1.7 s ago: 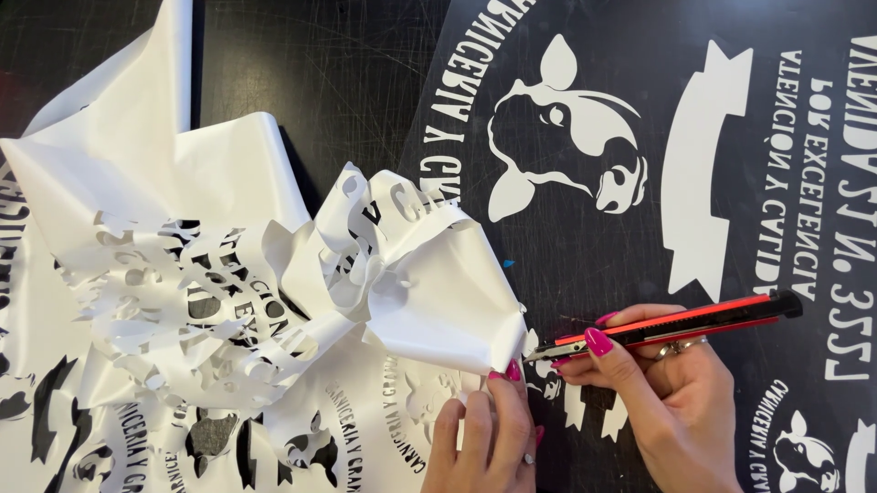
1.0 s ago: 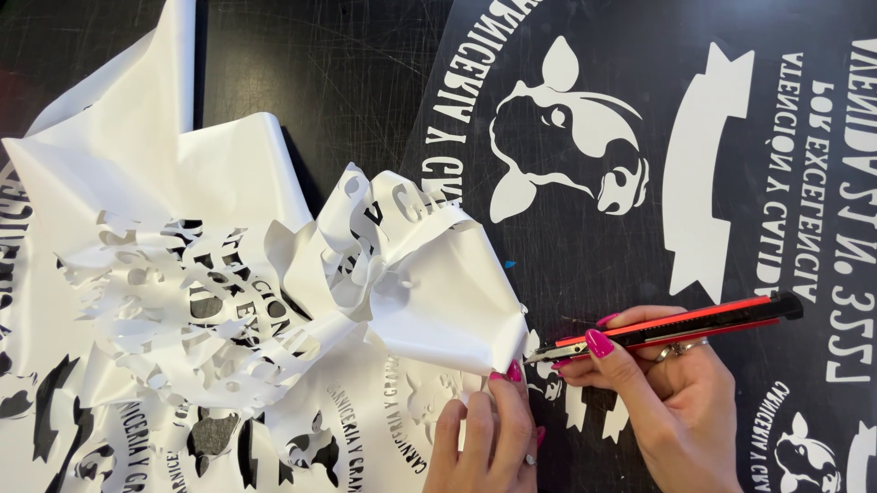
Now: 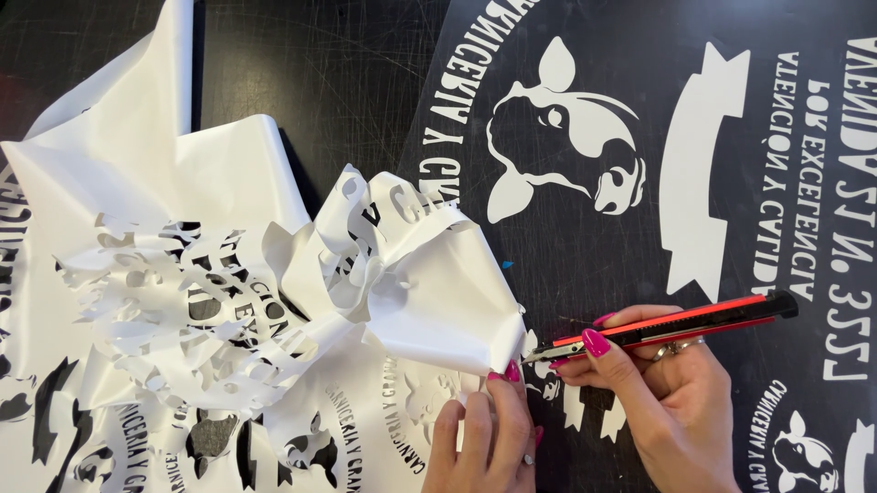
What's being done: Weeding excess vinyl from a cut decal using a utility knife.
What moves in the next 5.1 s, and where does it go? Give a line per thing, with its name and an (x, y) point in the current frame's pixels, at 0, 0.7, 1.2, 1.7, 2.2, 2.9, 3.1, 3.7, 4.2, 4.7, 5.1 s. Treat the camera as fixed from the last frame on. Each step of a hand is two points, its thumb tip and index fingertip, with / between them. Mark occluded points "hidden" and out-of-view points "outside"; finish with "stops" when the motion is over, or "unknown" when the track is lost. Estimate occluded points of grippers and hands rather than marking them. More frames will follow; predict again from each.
red and black utility knife: (663, 327) (664, 327) (664, 326) (662, 327) (664, 327) (663, 327) (668, 328) (676, 341) (670, 344) stops
crumpled white excess vinyl: (259, 296) (259, 295) (260, 295) (260, 296) (259, 295) (259, 295) (259, 298) (254, 300) (250, 301) (245, 300) (242, 303)
left hand: (520, 385)/(503, 385) (517, 381)/(502, 384) (518, 383)/(502, 384) (517, 383)/(501, 384) (518, 383)/(501, 384) (518, 383)/(502, 384) (515, 378)/(498, 385) (554, 406)/(545, 404) (527, 418)/(505, 338) (520, 416)/(494, 357) (498, 391)/(485, 360)
right hand: (597, 340)/(601, 328) (598, 341)/(605, 329) (596, 339)/(600, 329) (596, 340)/(597, 330) (597, 339)/(602, 329) (597, 338)/(600, 331) (606, 335)/(608, 327) (603, 347)/(612, 342) (597, 349)/(599, 344) stops

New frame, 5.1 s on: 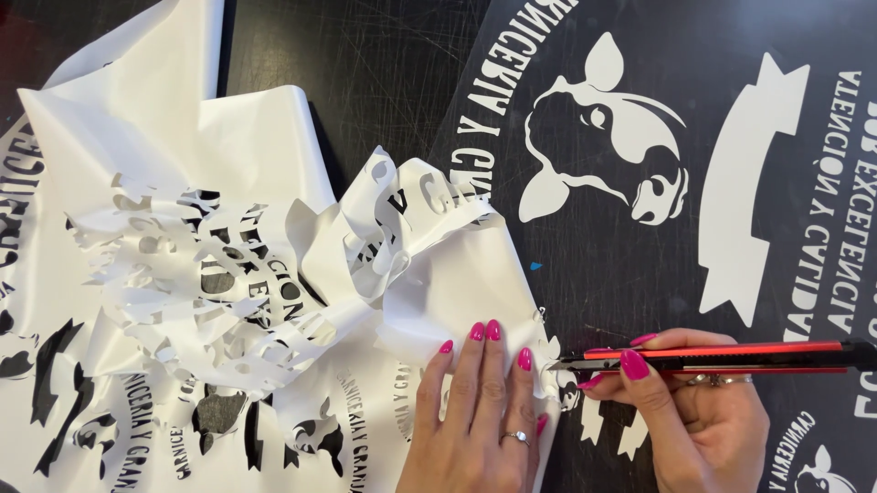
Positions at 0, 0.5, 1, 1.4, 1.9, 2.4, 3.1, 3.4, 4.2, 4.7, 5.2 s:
crumpled white excess vinyl: (278, 274) (279, 275) (283, 274) (289, 272) (295, 274) (302, 273) (304, 274) (305, 275) (304, 275) (298, 276) (296, 278)
left hand: (536, 390)/(524, 357) (543, 423)/(543, 373) (570, 407)/(535, 391) (558, 404)/(534, 395) (543, 394)/(550, 387) (571, 397)/(551, 380) (548, 374)/(547, 388) (545, 380)/(545, 390) (544, 379)/(544, 391) (563, 394)/(527, 387) (534, 383)/(514, 394)

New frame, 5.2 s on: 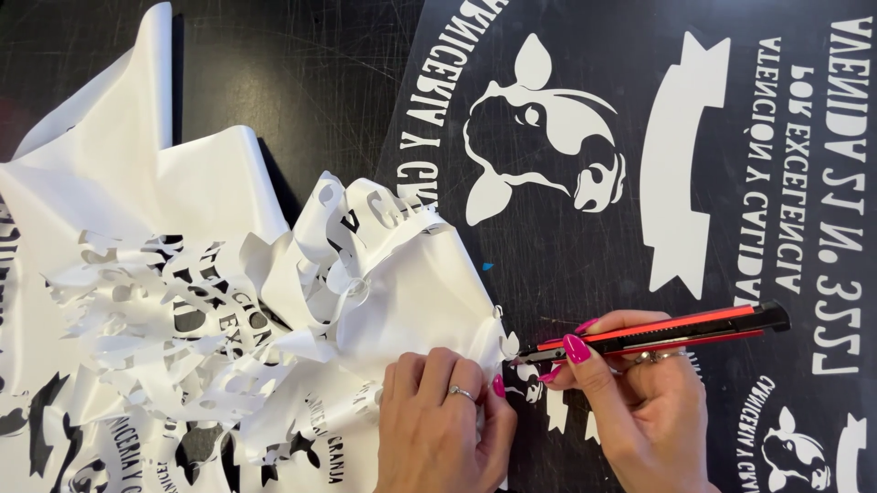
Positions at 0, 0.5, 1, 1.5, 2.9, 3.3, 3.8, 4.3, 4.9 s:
left hand: (492, 384)/(473, 397) (504, 393)/(493, 382) (500, 389)/(492, 381) (501, 388)/(491, 381) (491, 384)/(484, 383) (497, 385)/(490, 382) (498, 385)/(490, 382) (495, 384)/(488, 382) (473, 391)/(499, 356)

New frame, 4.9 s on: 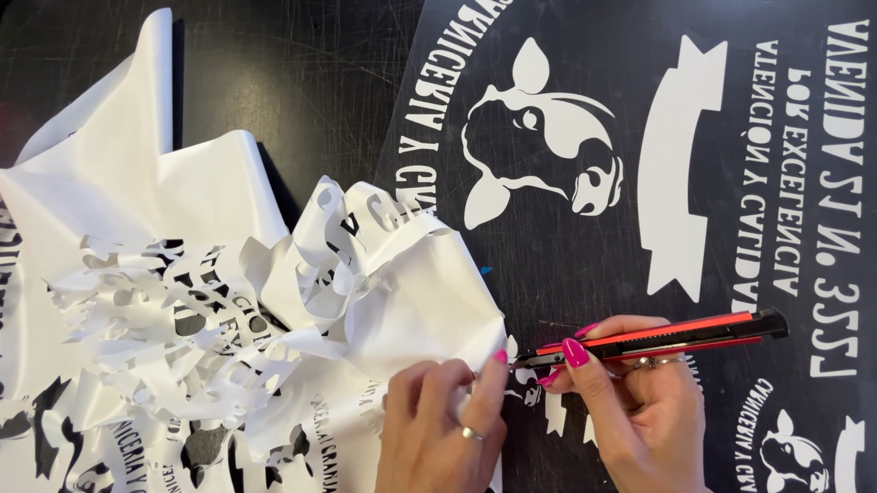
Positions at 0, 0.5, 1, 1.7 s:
red and black utility knife: (650, 342) (648, 342) (659, 339) (690, 317)
crumpled white excess vinyl: (245, 314) (244, 315) (242, 321) (193, 359)
left hand: (470, 395)/(495, 361) (492, 382)/(500, 362) (498, 421)/(493, 419) (471, 442)/(500, 386)
right hand: (575, 353)/(582, 343) (575, 355)/(583, 342) (592, 346)/(600, 336) (664, 313)/(649, 311)

